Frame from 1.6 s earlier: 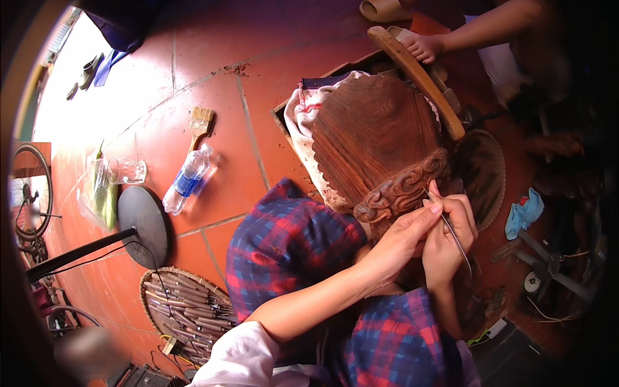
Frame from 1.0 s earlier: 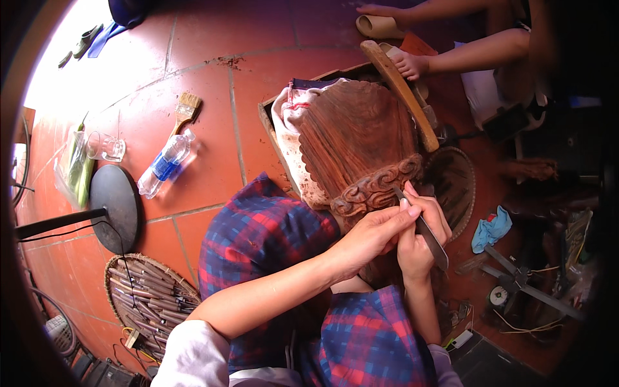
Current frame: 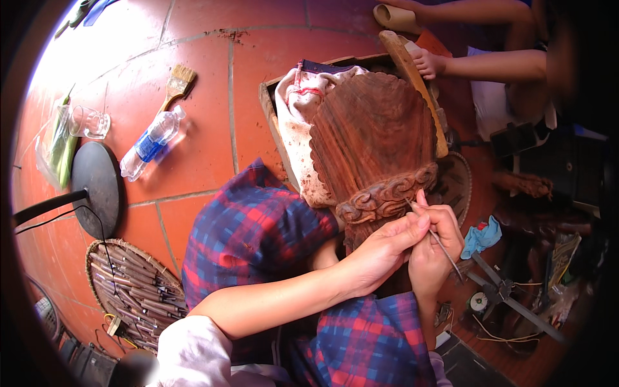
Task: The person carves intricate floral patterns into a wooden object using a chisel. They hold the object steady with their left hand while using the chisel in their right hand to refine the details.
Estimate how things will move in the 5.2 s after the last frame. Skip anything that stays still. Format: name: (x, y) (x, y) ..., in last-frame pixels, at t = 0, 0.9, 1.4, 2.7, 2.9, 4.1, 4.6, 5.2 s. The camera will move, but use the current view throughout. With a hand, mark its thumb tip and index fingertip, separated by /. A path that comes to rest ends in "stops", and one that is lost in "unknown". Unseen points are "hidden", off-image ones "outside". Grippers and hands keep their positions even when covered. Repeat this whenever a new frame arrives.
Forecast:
flat metal carving chisel: (437, 240) (436, 238) (434, 237) (435, 251) (451, 244) (406, 252) (402, 246) (409, 249)
left hand: (415, 219)/(434, 222) (418, 216)/(436, 226) (417, 212)/(436, 221) (416, 248)/(428, 243) (416, 265)/(422, 257) (367, 256)/(365, 254) (373, 256)/(370, 252) (378, 255)/(374, 252)
right hand: (416, 214)/(417, 207) (419, 212)/(419, 207) (417, 214)/(417, 204) (417, 231)/(417, 223) (432, 229)/(438, 220) (383, 236)/(397, 229) (383, 225)/(391, 222) (386, 228)/(395, 228)

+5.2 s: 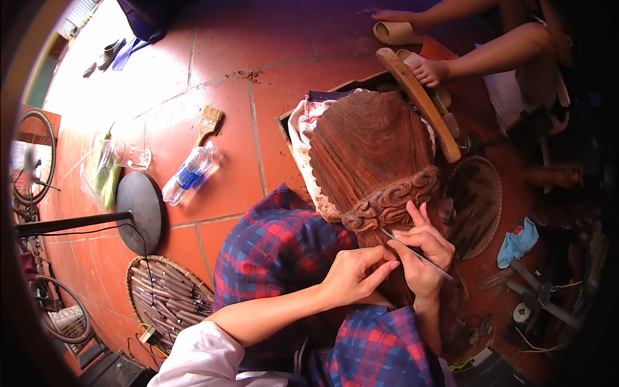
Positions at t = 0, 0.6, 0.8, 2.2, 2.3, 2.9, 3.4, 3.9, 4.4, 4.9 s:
flat metal carving chisel: (418, 254) (433, 242) (444, 242) (411, 256) (412, 256) (406, 257) (425, 252) (414, 253) (429, 252) (418, 251)
left hand: (392, 264)/(390, 262) (381, 265)/(380, 265) (383, 262)/(383, 262) (383, 268)/(384, 266) (381, 267)/(383, 264) (390, 299)/(406, 266) (398, 296)/(417, 261) (392, 299)/(408, 261) (401, 296)/(420, 259) (397, 298)/(418, 264)
right hand: (394, 236)/(402, 234) (400, 238)/(404, 236) (416, 235)/(414, 232) (393, 239)/(400, 235) (396, 238)/(403, 233) (395, 244)/(403, 233) (401, 241)/(407, 231) (397, 241)/(405, 232) (405, 237)/(412, 227) (402, 243)/(408, 232)

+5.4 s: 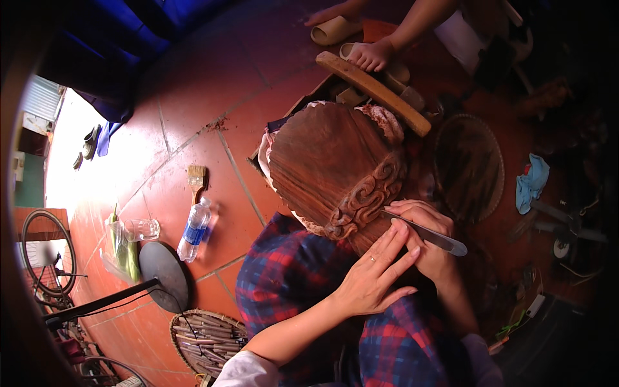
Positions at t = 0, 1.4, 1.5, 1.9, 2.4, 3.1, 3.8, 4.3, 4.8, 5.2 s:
flat metal carving chisel: (425, 232) (451, 238) (456, 235) (453, 234) (455, 236) (411, 246) (420, 233) (421, 240) (430, 229) (442, 243)
left hand: (414, 292)/(418, 246) (411, 281)/(417, 247) (408, 273)/(420, 249) (403, 264)/(416, 249) (404, 267)/(419, 251) (387, 266)/(384, 233) (392, 267)/(389, 227) (395, 266)/(393, 225) (398, 260)/(398, 221) (402, 267)/(408, 227)
right hand: (395, 221)/(395, 215) (433, 215)/(422, 214) (450, 216)/(432, 215) (446, 214)/(426, 215) (451, 217)/(432, 217) (388, 230)/(389, 228) (392, 223)/(393, 219) (398, 221)/(397, 217) (402, 215)/(399, 212) (421, 220)/(417, 220)

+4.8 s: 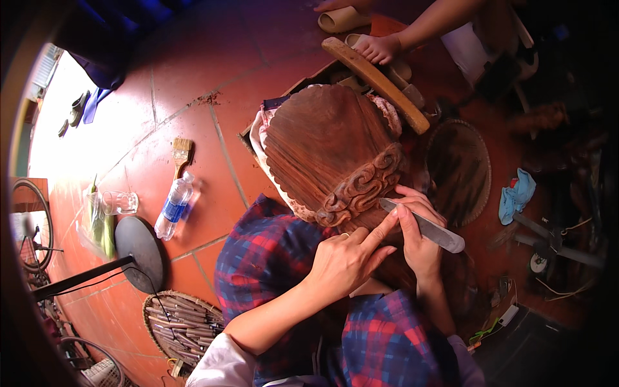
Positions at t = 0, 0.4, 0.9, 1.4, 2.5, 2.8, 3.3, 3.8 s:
flat metal carving chisel: (423, 225) (433, 240) (412, 247) (412, 234) (409, 239) (407, 246) stops
left hand: (387, 254)/(391, 214) (391, 261)/(401, 221) (377, 252)/(385, 218) stops
right hand: (396, 209)/(393, 205) (414, 215)/(411, 215) (385, 231)/(402, 229) (386, 224)/(399, 226) (385, 227)/(397, 230) stops

